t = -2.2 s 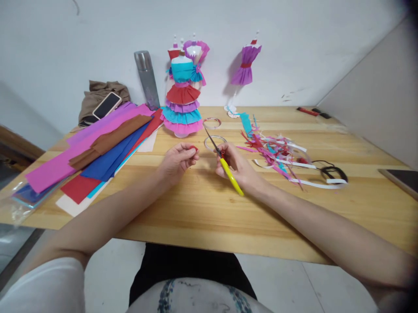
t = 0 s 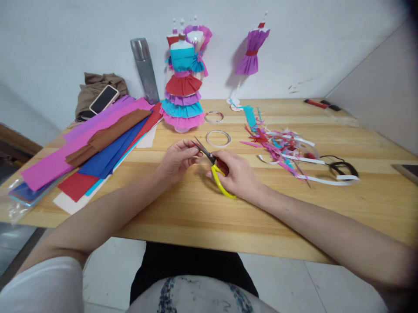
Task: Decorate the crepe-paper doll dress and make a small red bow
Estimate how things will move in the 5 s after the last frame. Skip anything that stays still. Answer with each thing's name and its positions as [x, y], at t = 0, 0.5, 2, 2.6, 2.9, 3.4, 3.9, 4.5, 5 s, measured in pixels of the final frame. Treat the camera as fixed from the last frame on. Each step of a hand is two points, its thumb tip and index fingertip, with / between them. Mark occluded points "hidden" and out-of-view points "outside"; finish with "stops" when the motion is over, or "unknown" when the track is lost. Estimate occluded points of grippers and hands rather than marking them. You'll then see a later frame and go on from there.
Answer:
scissors with red and yellow handles: [215, 163] [215, 164] [214, 164] [214, 164] [214, 164] [215, 164] [229, 153] [229, 151] [228, 149]
small red crepe-paper piece: [199, 147] [198, 147] [198, 147] [197, 146] [198, 147] [198, 147] [205, 157] [211, 163] [207, 154]
left hand: [203, 150]/[195, 146] [202, 149]/[195, 146] [202, 150]/[194, 146] [202, 150]/[194, 146] [202, 150]/[194, 146] [203, 148]/[193, 146] [211, 164]/[208, 143] [216, 172]/[216, 156] [212, 155]/[202, 161]
right hand: [202, 169]/[207, 163] [202, 170]/[207, 164] [203, 169]/[208, 164] [202, 168]/[208, 165] [202, 169]/[207, 166] [201, 168]/[208, 167] [208, 161]/[216, 151] [208, 163]/[216, 148] [211, 157]/[216, 149]

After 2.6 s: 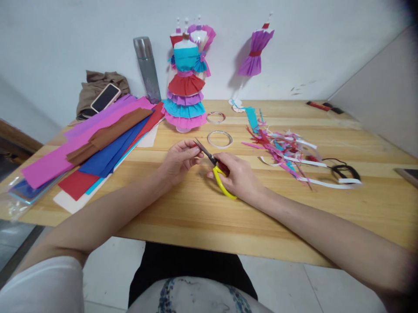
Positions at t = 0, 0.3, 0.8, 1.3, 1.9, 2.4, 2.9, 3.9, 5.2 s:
scissors with red and yellow handles: [216, 165] [216, 165] [217, 165] [232, 154] [232, 152] [231, 150] [223, 171] [185, 182] [206, 179]
small red crepe-paper piece: [199, 147] [199, 147] [200, 147] [207, 158] [213, 164] [208, 155] [190, 139] [192, 137] [218, 116]
left hand: [204, 150]/[196, 146] [203, 150]/[196, 146] [205, 149]/[195, 146] [213, 165]/[209, 144] [218, 173]/[218, 156] [214, 156]/[203, 162] [191, 137]/[185, 147] [196, 137]/[188, 141] [226, 114]/[214, 123]
right hand: [204, 169]/[209, 166] [204, 169]/[208, 166] [203, 169]/[210, 168] [210, 162]/[218, 151] [209, 164]/[218, 149] [213, 158]/[218, 150] [219, 174]/[212, 166] [193, 185]/[187, 181] [227, 132]/[224, 130]

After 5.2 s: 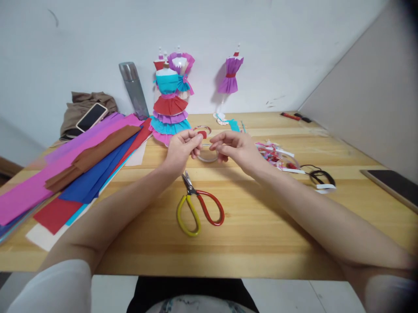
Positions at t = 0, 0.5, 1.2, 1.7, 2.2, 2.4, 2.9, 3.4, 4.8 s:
small red crepe-paper piece: [202, 135] [212, 144] [214, 146] [212, 146] [213, 144] [212, 144] [212, 146] [211, 149] [208, 150]
left hand: [209, 133]/[199, 142] [218, 143]/[207, 149] [215, 140]/[209, 150] [215, 145]/[206, 152] [215, 150]/[211, 145] [214, 153]/[214, 144] [213, 146]/[214, 146] [216, 143]/[213, 151] [216, 152]/[211, 154]
right hand: [212, 149]/[210, 147] [208, 150]/[210, 145] [209, 148]/[219, 148] [210, 147]/[216, 150] [210, 144]/[219, 149] [209, 146]/[218, 152] [207, 146]/[216, 152] [208, 147]/[216, 150] [208, 152]/[212, 153]

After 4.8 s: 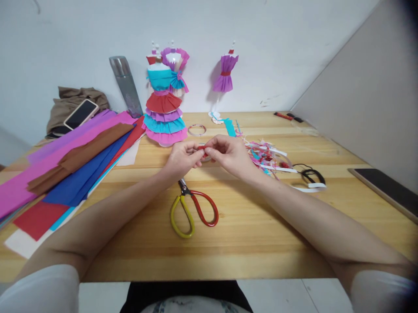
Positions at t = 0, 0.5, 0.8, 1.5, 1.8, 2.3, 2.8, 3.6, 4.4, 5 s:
small red crepe-paper piece: [202, 149] [205, 151] [204, 150] [203, 150] [202, 153] [201, 152] [203, 148] [203, 149] [203, 155] [204, 159]
left hand: [210, 151]/[205, 154] [212, 149]/[205, 154] [208, 144]/[203, 152] [205, 150]/[202, 150] [205, 141]/[200, 153] [207, 154]/[201, 157] [207, 145]/[201, 153] [207, 143]/[204, 150] [207, 150]/[207, 153] [210, 155]/[210, 153]

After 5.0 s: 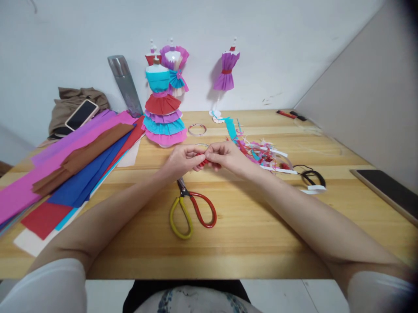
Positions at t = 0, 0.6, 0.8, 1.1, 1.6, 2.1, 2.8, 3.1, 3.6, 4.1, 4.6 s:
small red crepe-paper piece: [203, 161] [203, 158] [200, 158] [201, 158] [201, 155] [201, 150] [209, 160] [207, 155] [207, 153] stops
left hand: [209, 157]/[209, 155] [203, 160]/[202, 160] [198, 160]/[201, 160] [197, 161]/[200, 162] [203, 159]/[201, 157] [206, 157]/[206, 151] [209, 160]/[205, 160] [214, 156]/[205, 161] [209, 152]/[207, 154] [209, 151]/[200, 147] [211, 151]/[203, 149]
right hand: [198, 158]/[208, 162] [201, 154]/[208, 159] [201, 151]/[207, 159] [201, 158]/[205, 159] [201, 154]/[207, 156] [206, 151]/[208, 155] [208, 157]/[209, 163] [204, 151]/[214, 154] [204, 150]/[213, 151] [206, 150]/[214, 149] [206, 148]/[208, 148]

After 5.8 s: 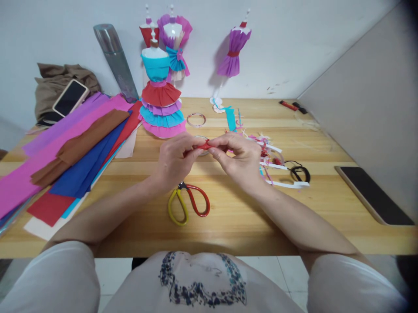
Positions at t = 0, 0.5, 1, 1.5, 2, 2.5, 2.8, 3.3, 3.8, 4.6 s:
small red crepe-paper piece: [205, 146] [207, 147] [204, 151] [204, 152] [201, 150] [204, 149] [204, 151] [203, 159] [205, 153] [206, 149]
left hand: [203, 148]/[206, 148] [200, 146]/[207, 149] [202, 152]/[202, 154] [203, 153]/[204, 148] [210, 156]/[203, 155] [208, 149]/[200, 155] [207, 149]/[200, 156] [214, 156]/[204, 160] [210, 149]/[202, 152] [212, 151]/[203, 151]
right hand: [205, 148]/[204, 149] [208, 146]/[206, 150] [201, 153]/[207, 152] [200, 154]/[209, 154] [199, 151]/[208, 152] [201, 150]/[209, 150] [201, 154]/[208, 154] [199, 158]/[200, 153] [199, 157]/[212, 155] [204, 148]/[209, 151]

